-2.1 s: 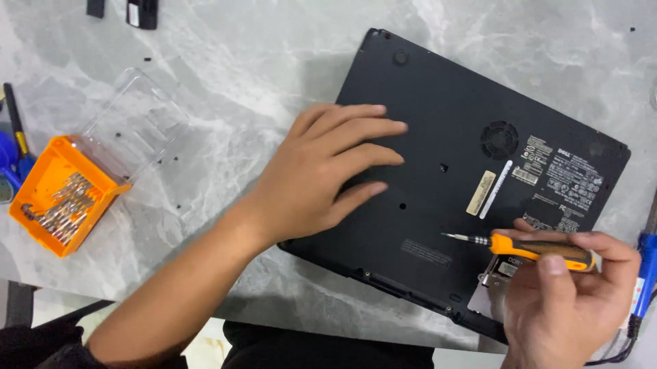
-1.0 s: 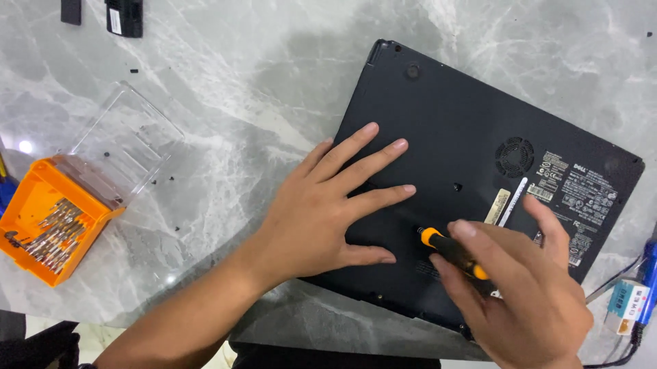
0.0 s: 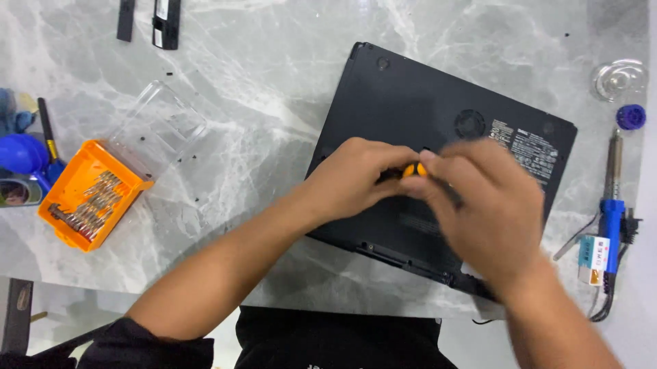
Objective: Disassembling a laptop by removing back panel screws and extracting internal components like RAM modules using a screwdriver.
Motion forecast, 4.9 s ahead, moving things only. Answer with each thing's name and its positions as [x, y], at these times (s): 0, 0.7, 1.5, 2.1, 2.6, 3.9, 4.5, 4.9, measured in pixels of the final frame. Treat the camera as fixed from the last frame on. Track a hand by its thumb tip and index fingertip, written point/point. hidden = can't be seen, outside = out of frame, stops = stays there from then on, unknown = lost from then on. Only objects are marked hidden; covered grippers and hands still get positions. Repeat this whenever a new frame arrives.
black Dell laptop: [436, 169] [436, 169] [436, 169] [436, 169] [436, 169] [436, 169] [435, 176] [410, 149]
orange and black screwdriver: [410, 171] [422, 170] [417, 175] [409, 179] [408, 175] [438, 189] [560, 205] [544, 163]
left hand: [417, 189]/[421, 173] [420, 193]/[422, 180] [417, 198]/[413, 188] [415, 203]/[400, 196] [413, 210]/[399, 197] [343, 161]/[331, 104] [337, 160]/[347, 129] [306, 145]/[314, 122]
right hand: [411, 174]/[424, 157] [425, 177]/[428, 153] [426, 190]/[429, 179] [417, 188]/[418, 157] [391, 170]/[449, 184] [423, 196]/[423, 170] [575, 197]/[578, 182] [564, 153]/[546, 129]

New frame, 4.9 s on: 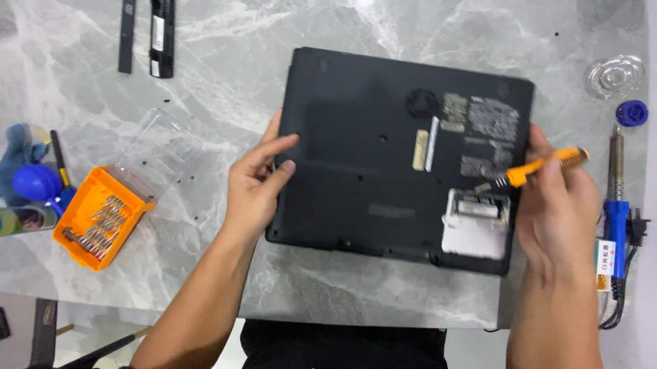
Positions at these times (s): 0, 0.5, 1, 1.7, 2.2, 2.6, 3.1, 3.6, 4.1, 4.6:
black Dell laptop: [402, 159] [381, 121] [379, 119] [391, 110] stops
orange and black screwdriver: [533, 169] [527, 99] [492, 176] [504, 206] [443, 225] [428, 189] [428, 222] [372, 245] [370, 252] [373, 247]
long black plastic cover with white label: [162, 36] [162, 36] [162, 36] [162, 36] [162, 36] [162, 36] [162, 36] [162, 36] [162, 36] [137, 20]
left hand: [293, 163]/[300, 141] [316, 180]/[292, 123] [315, 232]/[336, 207] [310, 231]/[328, 211] [286, 278]/[285, 253] [296, 301]/[281, 241] [283, 281]/[288, 255] [112, 97]/[124, 82] [130, 39]/[111, 25] [127, 37]/[136, 47]
right hand: [550, 159]/[535, 134] [546, 84]/[524, 79] [469, 180]/[490, 168] [489, 202]/[498, 183] [431, 223]/[438, 203] [399, 203]/[418, 168] [403, 216]/[415, 196] [356, 272]/[359, 243] [354, 272]/[357, 253] [358, 269]/[361, 249]

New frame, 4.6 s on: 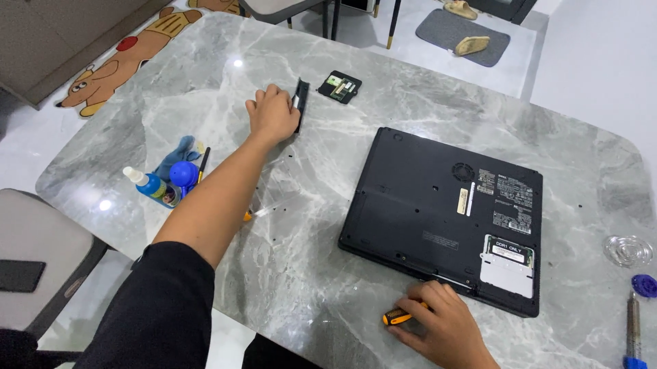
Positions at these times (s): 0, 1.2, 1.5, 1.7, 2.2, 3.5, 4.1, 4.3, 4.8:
orange and black screwdriver: [407, 313] [405, 306] [405, 306] [409, 306] [531, 314] [584, 341] stops
green RAM module: [344, 89] [345, 91] [351, 93] [373, 102] [411, 249] [424, 317] [452, 299] [553, 269] [534, 255]
black memory cover with green sticker: [340, 87] [342, 90] [347, 93] [368, 101] [405, 250] [418, 319] [427, 311] stops
long black plastic cover with white label: [300, 105] [307, 122] stops
left hand: [289, 111]/[290, 117] [337, 104]/[353, 80] [348, 110]/[361, 81] [370, 124]/[388, 92] [393, 274]/[431, 238] [420, 357]/[434, 291] [385, 275]/[394, 224] [373, 257]/[380, 223] [385, 263]/[373, 201]
right hand: [389, 326]/[397, 307] [389, 316]/[396, 301] [388, 315]/[398, 300] [394, 313]/[402, 301] [514, 310]/[523, 296] [441, 320]/[459, 299] [461, 310]/[465, 302] [561, 276]/[560, 271] [547, 251]/[534, 257]

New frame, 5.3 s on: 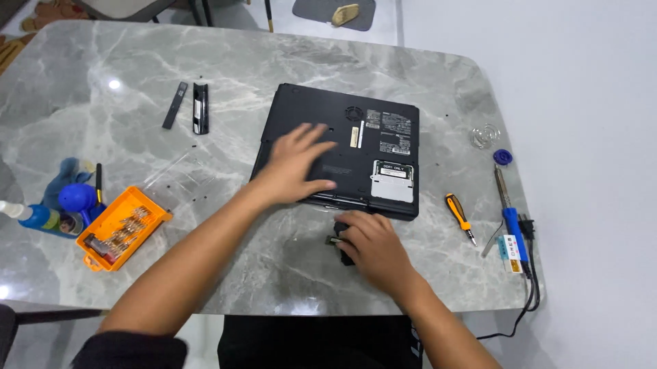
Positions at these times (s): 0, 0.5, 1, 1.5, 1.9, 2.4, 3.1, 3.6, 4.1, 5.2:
black Dell laptop: [343, 147] [347, 146] [333, 170] [313, 180] [307, 177] [306, 162] stops
green RAM module: [335, 241] [391, 245] [441, 206] [420, 208] [388, 191] [330, 210] [299, 213] [295, 213] stops
black memory cover with green sticker: [349, 244] [407, 270] [441, 237] stops
left hand: [334, 190]/[334, 147] [398, 221]/[406, 184] [364, 271]/[371, 229] [341, 282]/[305, 232] [313, 284]/[304, 239] [278, 263]/[282, 222] [295, 248]/[282, 212] [294, 246]/[291, 221] stops
right hand: [337, 242]/[345, 238] [395, 247]/[397, 244] [444, 208]/[450, 210] [426, 207]/[424, 207] [390, 208]/[395, 167] [334, 233]/[330, 191] [310, 233]/[296, 197] [307, 233]/[295, 209] [316, 227]/[305, 200] [301, 242]/[298, 213]

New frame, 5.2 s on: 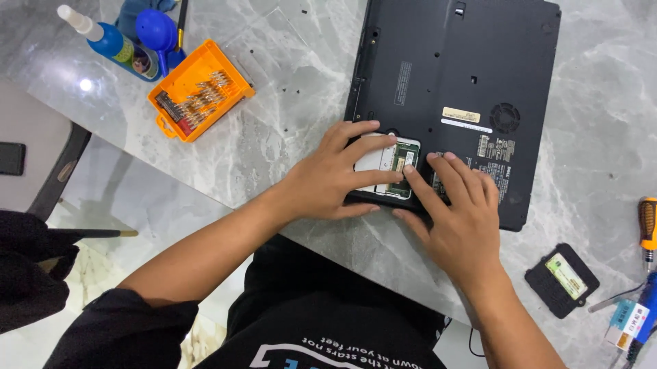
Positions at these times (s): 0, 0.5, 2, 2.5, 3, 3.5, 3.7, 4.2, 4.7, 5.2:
orange and black screwdriver: [649, 231] [649, 231] [649, 231] [649, 231] [649, 231] [649, 231] [649, 231] [649, 231] [656, 208] [639, 127]
black memory cover with green sticker: [562, 280] [562, 280] [455, 183] [386, 162] stops
left hand: [381, 205]/[398, 179] [382, 205]/[396, 178] [384, 205]/[383, 132] [373, 199]/[378, 127] [364, 179]/[374, 127] [366, 179]/[379, 136] [367, 189]/[381, 147] [373, 201]/[379, 148] [400, 209]/[403, 161] [404, 209]/[401, 161]
right hand: [393, 206]/[408, 171] [397, 206]/[413, 178] [446, 218]/[447, 170] [397, 200]/[394, 167] [396, 202]/[404, 148] [402, 197]/[402, 152] [396, 202]/[402, 148] [389, 202]/[404, 149] [652, 209]/outside [643, 137]/outside

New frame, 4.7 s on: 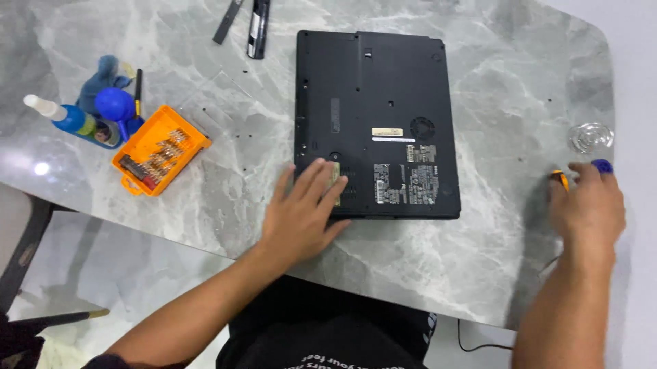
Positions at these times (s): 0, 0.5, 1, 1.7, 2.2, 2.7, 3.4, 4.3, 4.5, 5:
orange and black screwdriver: [560, 181] [508, 121] [342, 136] [338, 137] [338, 136] [322, 145] [318, 141] [321, 142] [330, 138] [329, 136]
left hand: [352, 220]/[344, 179] [356, 219]/[342, 178] [351, 219]/[344, 177] [348, 216]/[342, 176] [348, 217]/[342, 176] [353, 216]/[342, 176] [351, 216]/[337, 170] stops
right hand: [552, 181]/[570, 166] [508, 127]/[536, 98] [351, 137]/[361, 104] [348, 140]/[358, 109] [347, 140]/[357, 108] [331, 141]/[327, 130] [328, 134]/[333, 128] [330, 139]/[337, 130] [338, 134]/[351, 121] [345, 136]/[346, 124]

